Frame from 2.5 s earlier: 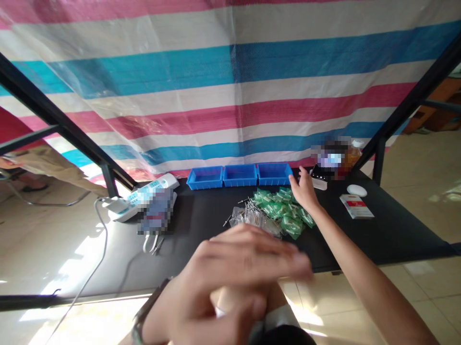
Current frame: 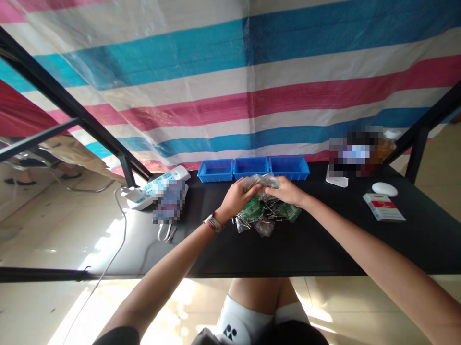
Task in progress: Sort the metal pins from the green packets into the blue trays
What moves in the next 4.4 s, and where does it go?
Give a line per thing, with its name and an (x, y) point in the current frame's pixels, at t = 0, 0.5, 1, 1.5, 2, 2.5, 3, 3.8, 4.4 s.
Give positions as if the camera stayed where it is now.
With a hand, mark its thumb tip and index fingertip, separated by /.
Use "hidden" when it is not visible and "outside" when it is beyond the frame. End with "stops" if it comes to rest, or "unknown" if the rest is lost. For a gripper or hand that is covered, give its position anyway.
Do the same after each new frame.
pile of green and clear packets with metal pins: (262, 201) (259, 206) (255, 208) (257, 210) (251, 213) (251, 211) (252, 211) (251, 212) (253, 206)
loose metal pin: hidden hidden hidden hidden hidden hidden hidden (301, 236) (298, 246)
left hand: (259, 186)/(255, 189) (255, 192)/(244, 190) (245, 220)/(248, 192) (264, 228)/(261, 203) (251, 227)/(247, 197) (254, 226)/(252, 199) (251, 217)/(243, 191) (264, 258)/(271, 218) (277, 239)/(271, 212)
right hand: (263, 190)/(260, 189) (259, 192)/(260, 191) (278, 210)/(272, 187) (265, 225)/(256, 200) (267, 227)/(257, 195) (257, 234)/(255, 203) (265, 227)/(260, 194) (257, 201)/(249, 189) (290, 228)/(294, 226)

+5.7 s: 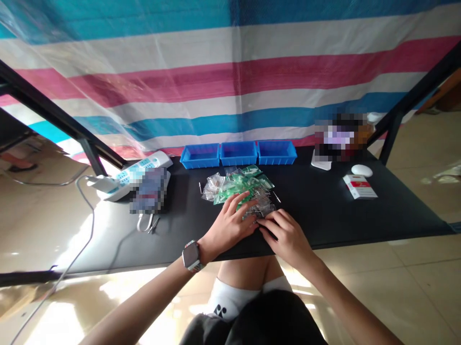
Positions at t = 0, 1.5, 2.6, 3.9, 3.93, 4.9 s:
pile of green and clear packets with metal pins: (241, 193) (241, 203) stops
small clear packet of pins: hidden (261, 202) (246, 176) hidden hidden hidden
small clear packet of pins: hidden hidden hidden (260, 200) (261, 200) (246, 179)
left hand: (256, 224)/(255, 219) (237, 170)/(235, 180) (241, 188)/(247, 183) (208, 161)/(212, 158) (208, 161)/(212, 158) (243, 189)/(246, 185)
right hand: (264, 227)/(258, 224) (264, 207)/(259, 208) (246, 182)/(245, 167) (262, 199)/(259, 193) (262, 200)/(259, 193) (250, 180)/(244, 171)

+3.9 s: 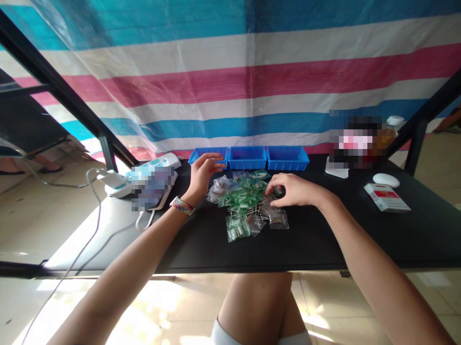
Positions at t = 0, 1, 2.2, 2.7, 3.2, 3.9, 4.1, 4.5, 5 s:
small clear packet of pins: (269, 204) (255, 178) (234, 157) hidden hidden hidden hidden hidden hidden
small clear packet of pins: hidden (270, 208) (270, 208) (267, 208) (260, 181) (250, 178) (254, 176) (253, 177) (207, 154)
left hand: (216, 159)/(220, 157) (251, 188)/(254, 185) (234, 165)/(234, 160) (214, 157)/(213, 148) (250, 192)/(259, 181) (247, 176)/(243, 166) (242, 182)/(249, 169) (244, 184)/(250, 180) (210, 154)/(205, 146)
right hand: (271, 204)/(267, 197) (259, 178)/(253, 170) (261, 189)/(264, 186) (270, 211)/(271, 206) (259, 184)/(261, 175) (258, 185)/(252, 181) (260, 175)/(259, 175) (258, 179)/(257, 187) (269, 210)/(274, 203)

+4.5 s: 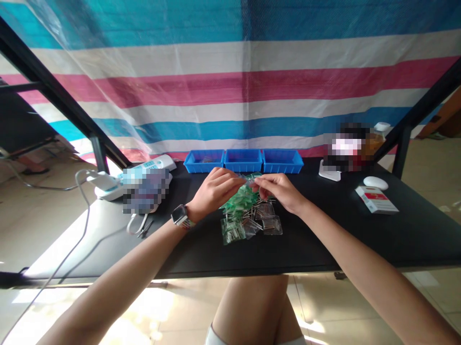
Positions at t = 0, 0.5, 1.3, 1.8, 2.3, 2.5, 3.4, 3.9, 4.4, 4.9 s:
small clear packet of pins: (249, 179) (203, 156) hidden hidden hidden hidden hidden hidden hidden hidden
small clear packet of pins: (266, 210) (263, 211) (263, 193) (251, 179) (251, 175) (249, 177) hidden hidden hidden hidden
small clear packet of pins: hidden hidden hidden (269, 208) (269, 208) (269, 208) (267, 208) (264, 187) (253, 183) (248, 180)
left hand: (239, 186)/(246, 182) (205, 156)/(201, 148) (237, 185)/(246, 174) (245, 182)/(244, 185) (239, 182)/(244, 176) (241, 188)/(252, 182) (194, 153)/(196, 149) (228, 173)/(232, 162) (247, 186)/(248, 184) (244, 182)/(247, 176)
right hand: (254, 181)/(252, 189) (264, 212)/(269, 205) (264, 192)/(268, 194) (258, 185)/(249, 172) (258, 175)/(255, 178) (256, 176)/(253, 181) (281, 214)/(264, 210) (262, 184)/(258, 185) (257, 180)/(250, 171) (253, 182)/(250, 183)

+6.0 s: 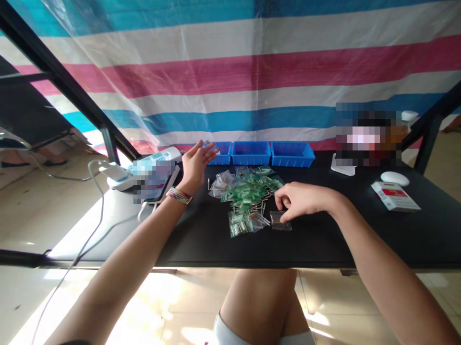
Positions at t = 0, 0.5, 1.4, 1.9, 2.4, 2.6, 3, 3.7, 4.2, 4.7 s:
small clear packet of pins: (281, 220) (273, 194) (256, 173) (261, 173) (221, 148) (214, 148) hidden hidden hidden hidden
small clear packet of pins: (258, 221) (258, 221) (258, 221) (258, 221) (258, 219) (259, 219) (257, 192) (254, 168) (258, 171) (228, 148)
left hand: (209, 146)/(206, 140) (229, 161)/(233, 152) (253, 169)/(251, 166) (249, 182)/(263, 174) (220, 148)/(221, 151) (210, 144)/(209, 150) (229, 156)/(227, 141) (250, 168)/(250, 164) (248, 177)/(256, 165) (226, 152)/(224, 145)
right hand: (284, 223)/(285, 214) (272, 196)/(280, 193) (262, 182)/(254, 179) (262, 173)/(261, 178) (256, 229)/(255, 213) (258, 232)/(256, 218) (260, 187)/(260, 192) (269, 177)/(256, 161) (261, 173)/(258, 175) (256, 190)/(251, 185)

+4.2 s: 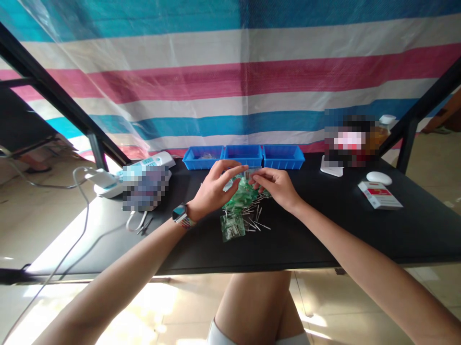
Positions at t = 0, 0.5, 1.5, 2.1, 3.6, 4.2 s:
small clear packet of pins: (249, 175) (219, 152) hidden hidden hidden hidden
small green packet of pins: hidden hidden (256, 177) (253, 177) (244, 173) (286, 144)
left hand: (240, 181)/(247, 169) (218, 157)/(216, 150) (217, 160)/(219, 155) (244, 191)/(255, 185) (243, 179)/(244, 167) (240, 182)/(244, 175)
right hand: (252, 177)/(250, 179) (248, 194)/(242, 189) (256, 185)/(252, 184) (255, 172)/(250, 170) (248, 180)/(250, 181) (288, 145)/(290, 148)

